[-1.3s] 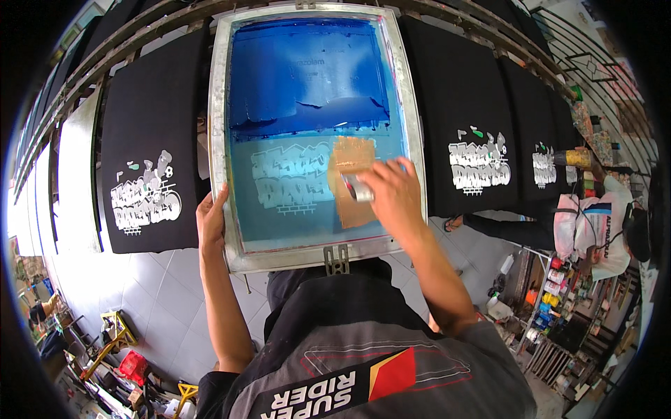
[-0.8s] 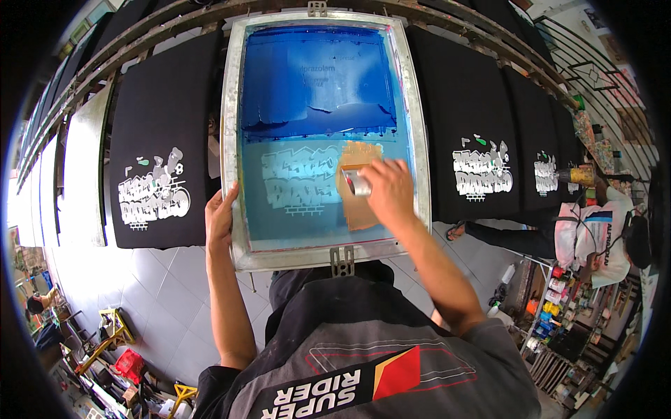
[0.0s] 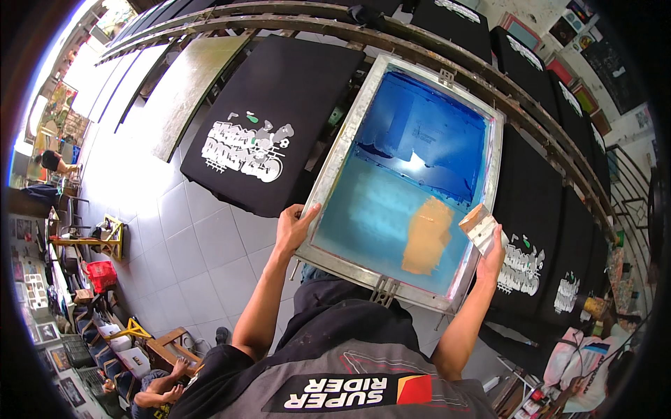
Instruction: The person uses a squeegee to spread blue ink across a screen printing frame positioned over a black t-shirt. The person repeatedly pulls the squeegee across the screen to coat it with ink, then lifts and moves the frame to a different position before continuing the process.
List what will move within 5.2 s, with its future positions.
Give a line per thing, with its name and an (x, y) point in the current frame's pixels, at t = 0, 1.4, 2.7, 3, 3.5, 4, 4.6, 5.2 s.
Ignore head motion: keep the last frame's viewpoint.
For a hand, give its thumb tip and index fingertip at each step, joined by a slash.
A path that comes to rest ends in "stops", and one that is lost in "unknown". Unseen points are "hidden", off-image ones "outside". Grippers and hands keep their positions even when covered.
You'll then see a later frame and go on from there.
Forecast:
blue screen printing frame: (406, 180) (457, 303) (423, 348) (427, 350) (470, 346) (514, 331) (526, 255) (529, 244)
small metal-handled squeegee: (480, 228) (488, 391) outside outside (466, 417) (515, 392) (553, 283) (552, 274)
left hand: (319, 205)/(310, 216) (375, 298)/(362, 280) (338, 321)/(331, 302) (348, 321)/(342, 301) (405, 327)/(394, 307) (463, 327)/(447, 314) (471, 272)/(458, 271) (473, 266)/(461, 268)
right hand: (500, 226)/(490, 222) (499, 404)/(501, 389) outside outside outside/(477, 417) (522, 401)/(522, 392) (566, 288)/(561, 281) (564, 275)/(559, 269)

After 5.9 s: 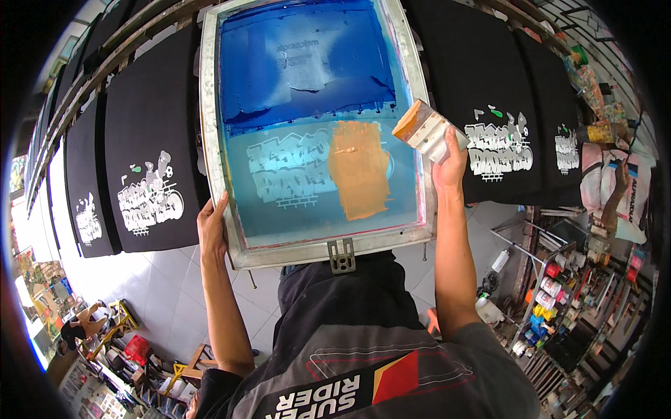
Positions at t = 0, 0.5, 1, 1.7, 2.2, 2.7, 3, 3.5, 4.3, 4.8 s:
small metal-handled squeegee: (427, 131) (426, 135) (426, 133) (423, 132) (368, 157) (366, 193) (367, 198) (367, 207) (426, 148) (431, 133)
left hand: (227, 193)/(231, 192) (223, 196)/(231, 197) (222, 195)/(230, 197) (222, 194)/(231, 196) (225, 189)/(234, 190) (226, 189)/(234, 187) (227, 189)/(234, 188) (228, 190)/(234, 188) (232, 207)/(233, 210) (225, 194)/(231, 200)
right hand: (451, 128)/(441, 119) (452, 132)/(439, 120) (449, 130)/(439, 120) (447, 127)/(439, 118) (380, 161)/(374, 146) (376, 196)/(370, 193) (374, 203)/(368, 198) (374, 211)/(369, 206) (447, 133)/(440, 133) (456, 123)/(446, 123)

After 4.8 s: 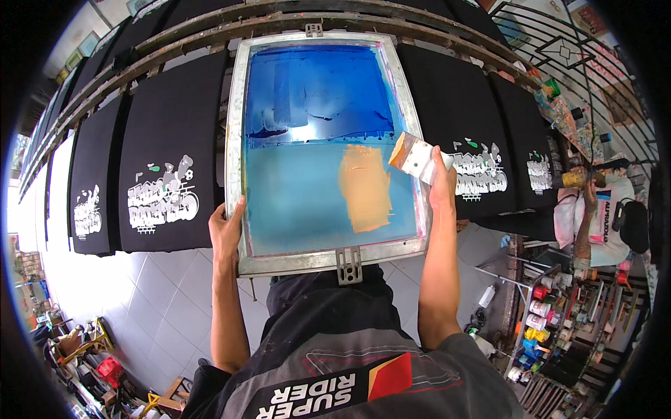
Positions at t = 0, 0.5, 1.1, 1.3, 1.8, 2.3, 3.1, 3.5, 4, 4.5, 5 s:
blue screen printing frame: (325, 147) (281, 205) (275, 320) (300, 316) (304, 328) (341, 311) (446, 204) (476, 160) (481, 143) (474, 146) (465, 147)
small metal-handled squeegee: (417, 158) (378, 201) (363, 302) (388, 306) (398, 321) (429, 291) (495, 216) (511, 184) (518, 166) (515, 166) (509, 165)
left hand: (242, 198)/(243, 208) (201, 332)/(204, 318) (265, 418)/(263, 404) (266, 406)/(278, 401) (266, 414)/(282, 414) (299, 411)/(311, 407) (354, 319)/(364, 327) (405, 206)/(392, 215) (423, 180)/(408, 187) (422, 181)/(412, 186) (426, 179)/(413, 182)
right hand: (437, 147)/(429, 150) (397, 189)/(383, 175) (375, 293)/(355, 267) (403, 297)/(386, 271) (413, 311)/(395, 283) (447, 277)/(425, 253) (509, 207)/(496, 191) (522, 182)/(516, 173) (533, 162)/(524, 159) (529, 163)/(520, 161) (508, 168)/(512, 161)

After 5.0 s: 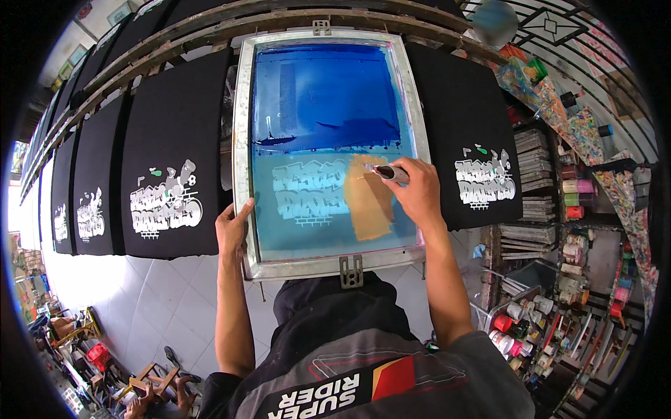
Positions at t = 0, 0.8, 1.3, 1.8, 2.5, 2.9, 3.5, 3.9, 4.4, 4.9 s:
blue screen printing frame: (330, 152) (332, 153) (332, 151) (334, 150) (329, 152) (331, 151) (330, 151) (330, 151) (332, 147) (356, 162)
small metal-handled squeegee: (388, 173) (422, 169) (421, 170) (424, 168) (370, 202) (372, 220) (374, 227) (372, 174) (422, 184) (433, 180)
left hand: (252, 200)/(250, 203) (250, 201)/(246, 199) (249, 200)/(246, 200) (249, 200)/(247, 198) (251, 199)/(253, 199) (251, 198)/(253, 196) (253, 199)/(255, 197) (252, 198)/(252, 197) (245, 219)/(249, 229) (242, 216)/(246, 235)
right hand: (387, 178)/(394, 166) (442, 164)/(436, 160) (441, 165)/(436, 160) (441, 164)/(439, 160) (379, 203)/(372, 196) (383, 221)/(375, 214) (386, 229)/(377, 222) (381, 180)/(380, 167) (443, 172)/(431, 174) (456, 174)/(445, 171)

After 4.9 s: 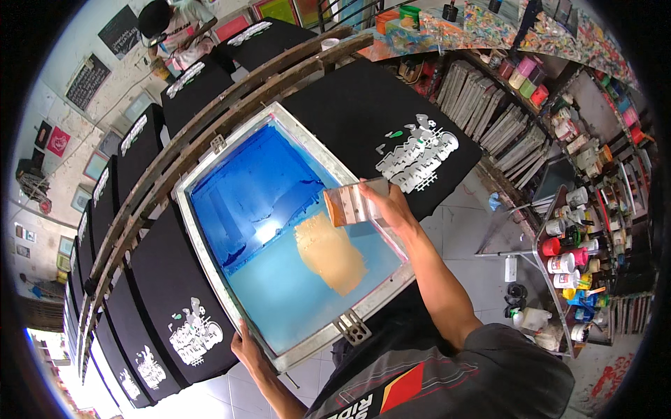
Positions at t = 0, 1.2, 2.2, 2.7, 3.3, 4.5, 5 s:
blue screen printing frame: (285, 236) (404, 131) (394, 142) (404, 135) (402, 135) (398, 143) (397, 139)
small metal-handled squeegee: (353, 203) (458, 113) (443, 128) (459, 105) (455, 114) (448, 150) (456, 154)
left hand: (241, 318)/(254, 330) (373, 212)/(372, 224) (372, 207)/(370, 217) (376, 204)/(373, 213) stops
right hand: (362, 185)/(362, 186) (466, 99)/(459, 104) (450, 128)/(444, 120) (469, 96)/(461, 97) (465, 103)/(458, 105) (456, 148)/(448, 145) (465, 155)/(458, 153)

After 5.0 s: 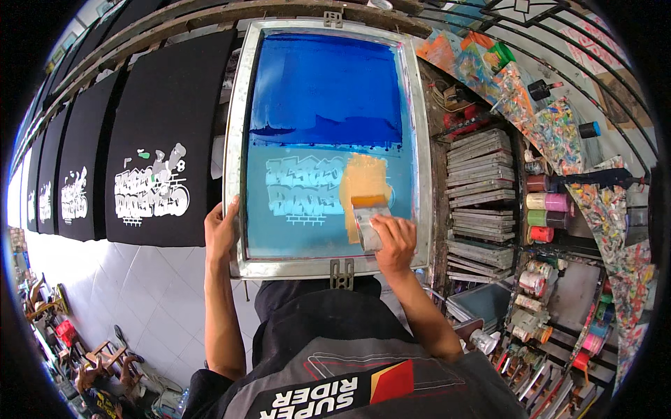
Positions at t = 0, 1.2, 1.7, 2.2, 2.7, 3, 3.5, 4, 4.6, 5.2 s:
blue screen printing frame: (328, 147) (330, 149) (338, 151) (412, 158) (524, 166) (531, 146) (526, 68) (496, 4) outside outside
small metal-handled squeegee: (371, 218) (416, 187) (432, 181) (489, 207) (560, 246) (580, 219) (592, 128) (563, 68) (494, 14) outside
left hand: (237, 198)/(242, 202) (231, 211)/(232, 212) (230, 206)/(233, 219) (291, 210)/(282, 221) (449, 174)/(427, 182) (465, 147)/(445, 153) (482, 56)/(458, 67) outside/(441, 5) outside outside
right hand: (381, 228)/(374, 219) (426, 182)/(428, 177) (455, 173)/(444, 166) (512, 212)/(501, 198) (575, 258)/(571, 246) (595, 227)/(592, 220) (602, 138)/(597, 128) (573, 66)/(571, 69) (504, 11)/(496, 12) outside

